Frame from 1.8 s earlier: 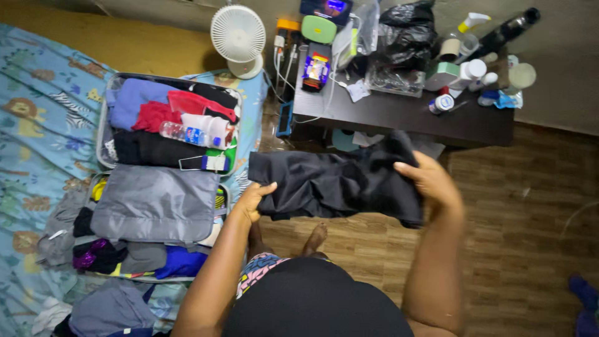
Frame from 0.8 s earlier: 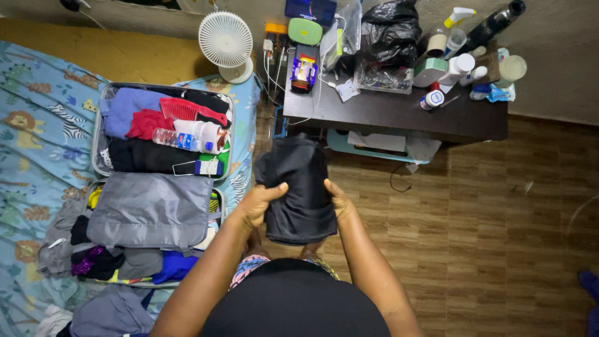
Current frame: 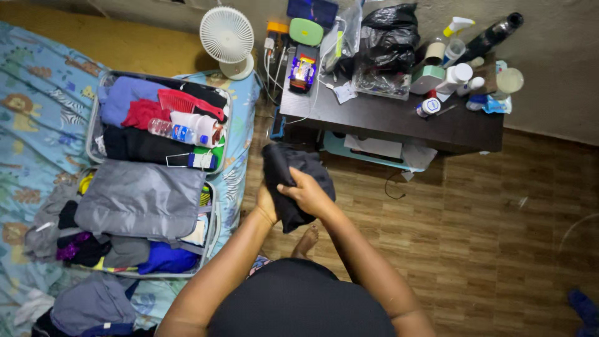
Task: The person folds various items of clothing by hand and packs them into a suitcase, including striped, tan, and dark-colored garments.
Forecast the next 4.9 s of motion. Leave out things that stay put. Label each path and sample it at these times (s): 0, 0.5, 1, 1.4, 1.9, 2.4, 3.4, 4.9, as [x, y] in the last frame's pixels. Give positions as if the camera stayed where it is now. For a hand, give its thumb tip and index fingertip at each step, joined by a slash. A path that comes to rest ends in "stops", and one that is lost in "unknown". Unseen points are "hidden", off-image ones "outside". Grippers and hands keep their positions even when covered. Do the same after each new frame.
plain black shorts: [292, 180] [277, 188] [278, 186] [272, 200] [269, 190] [271, 191] [283, 194] [211, 146]
left hand: [271, 170]/[290, 167] [275, 172]/[296, 165] [242, 184]/[254, 170] [244, 182]/[264, 167] [241, 173]/[243, 169] [237, 178]/[268, 167] [250, 198]/[283, 180] [201, 158]/[202, 151]
right hand: [278, 188]/[276, 176] [280, 189]/[270, 172] [306, 172]/[299, 154] [291, 178]/[276, 174] [288, 177]/[278, 170] [271, 189]/[269, 177] [276, 196]/[275, 186] [242, 154]/[245, 140]

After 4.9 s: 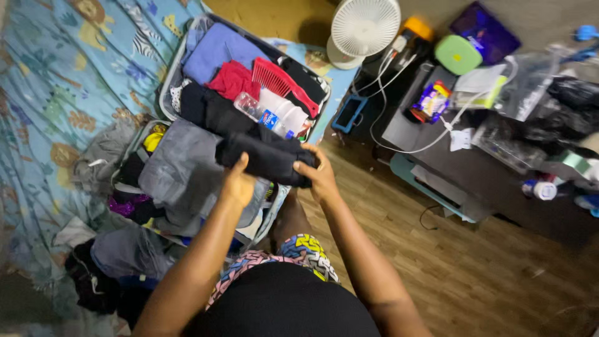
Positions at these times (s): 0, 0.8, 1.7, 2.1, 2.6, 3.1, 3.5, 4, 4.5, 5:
plain black shorts: [267, 157] [297, 84] [284, 93] [244, 114] stops
black shorts with white stripes: [89, 276] [89, 276] [89, 276] [89, 276] [89, 276] [89, 276] [89, 276] [89, 276] [89, 276] [68, 322]
blue-gray boxer shorts: [131, 255] [131, 255] [131, 255] [131, 255] [131, 255] [131, 255] [131, 255] [131, 255] [131, 255] [161, 260]
left hand: [244, 156]/[245, 141] [302, 99]/[304, 85] [270, 122]/[272, 101] [223, 199]/[211, 179] [224, 197]/[221, 179] [265, 223]/[251, 198] [240, 282]/[223, 265] outside/[174, 332] outside/[126, 336] [125, 322]/[107, 325]
right hand: [296, 166]/[302, 146] [306, 110]/[304, 95] [298, 126]/[293, 105] [255, 167]/[246, 148] [241, 174]/[234, 158] [290, 206]/[283, 190] [267, 251]/[258, 239] [193, 310]/[180, 300] [156, 302]/[155, 281] [153, 291]/[147, 280]

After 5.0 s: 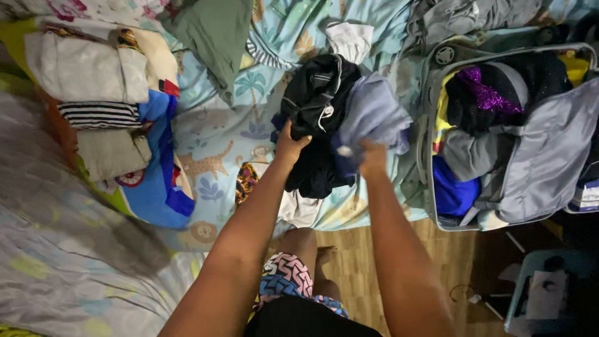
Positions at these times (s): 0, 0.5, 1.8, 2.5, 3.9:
olive green garment: [217, 39] [217, 39] [361, 219] outside outside
black shorts with white stripes: [318, 95] [271, 139] outside stops
blue-gray boxer shorts: [373, 122] [316, 123] [397, 83] stops
left hand: [310, 137]/[292, 116] [282, 166]/[280, 160] [313, 185]/[347, 177] outside outside
right hand: [359, 148]/[366, 132] [315, 177]/[324, 161] [384, 253]/[398, 217] outside outside

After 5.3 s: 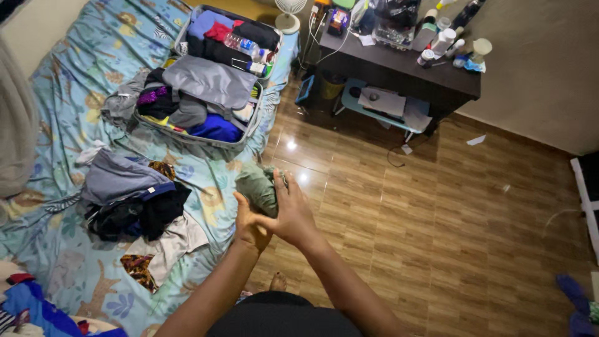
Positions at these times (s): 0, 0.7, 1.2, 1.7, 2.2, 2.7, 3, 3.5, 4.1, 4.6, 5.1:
olive green garment: [260, 189] [280, 198] [262, 198] [223, 238] outside outside outside outside outside outside hidden
black shorts with white stripes: [114, 222] [114, 222] [114, 222] [114, 222] [114, 222] [114, 222] [114, 222] [114, 222] [61, 269] [70, 293] [193, 259]
left hand: [233, 191]/[263, 179] [242, 186]/[275, 178] [232, 194]/[242, 169] [225, 233]/[206, 208] [121, 319]/[106, 321] outside outside outside [111, 319]/[109, 312] [118, 281]/[123, 276] [199, 271]/[191, 254]
right hand: [261, 209]/[276, 169] [287, 192]/[285, 177] [256, 208]/[270, 171] [243, 235]/[236, 216] [141, 314]/[141, 299] outside outside outside [133, 273]/[127, 268] [177, 270]/[178, 264] [232, 245]/[233, 237]

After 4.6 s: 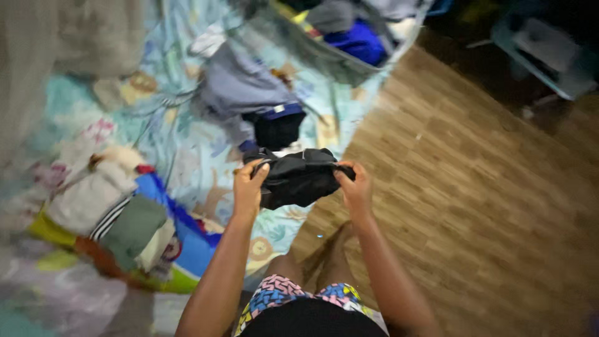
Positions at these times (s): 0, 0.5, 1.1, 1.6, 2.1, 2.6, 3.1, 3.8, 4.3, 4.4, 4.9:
black shorts with white stripes: [299, 178] [409, 154] [501, 132] [594, 73] outside outside outside outside outside outside outside
left hand: [266, 165]/[266, 160] [364, 181]/[356, 157] [540, 111]/[552, 78] outside outside outside outside outside outside outside outside
right hand: [335, 171]/[336, 165] [481, 170]/[484, 159] outside outside outside outside outside outside outside outside outside

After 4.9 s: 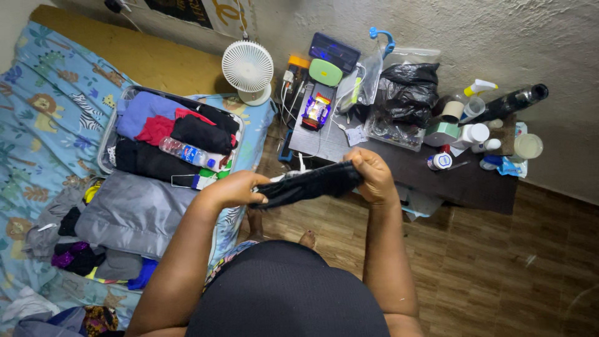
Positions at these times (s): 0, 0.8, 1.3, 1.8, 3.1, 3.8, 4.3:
black shorts with white stripes: [309, 183] [306, 197] [308, 189] [311, 180] [264, 170] [293, 181] [259, 182]
left hand: [265, 203]/[272, 188] [299, 208]/[300, 207] [281, 186]/[282, 178] [279, 181]/[279, 168] [251, 163]/[276, 154] [295, 203]/[291, 169] [231, 156]/[236, 151]
right hand: [360, 156]/[350, 166] [321, 173]/[323, 182] [339, 178]/[343, 181] [340, 174]/[345, 171] [275, 180]/[270, 178] [264, 178]/[260, 170] [275, 174]/[264, 165]

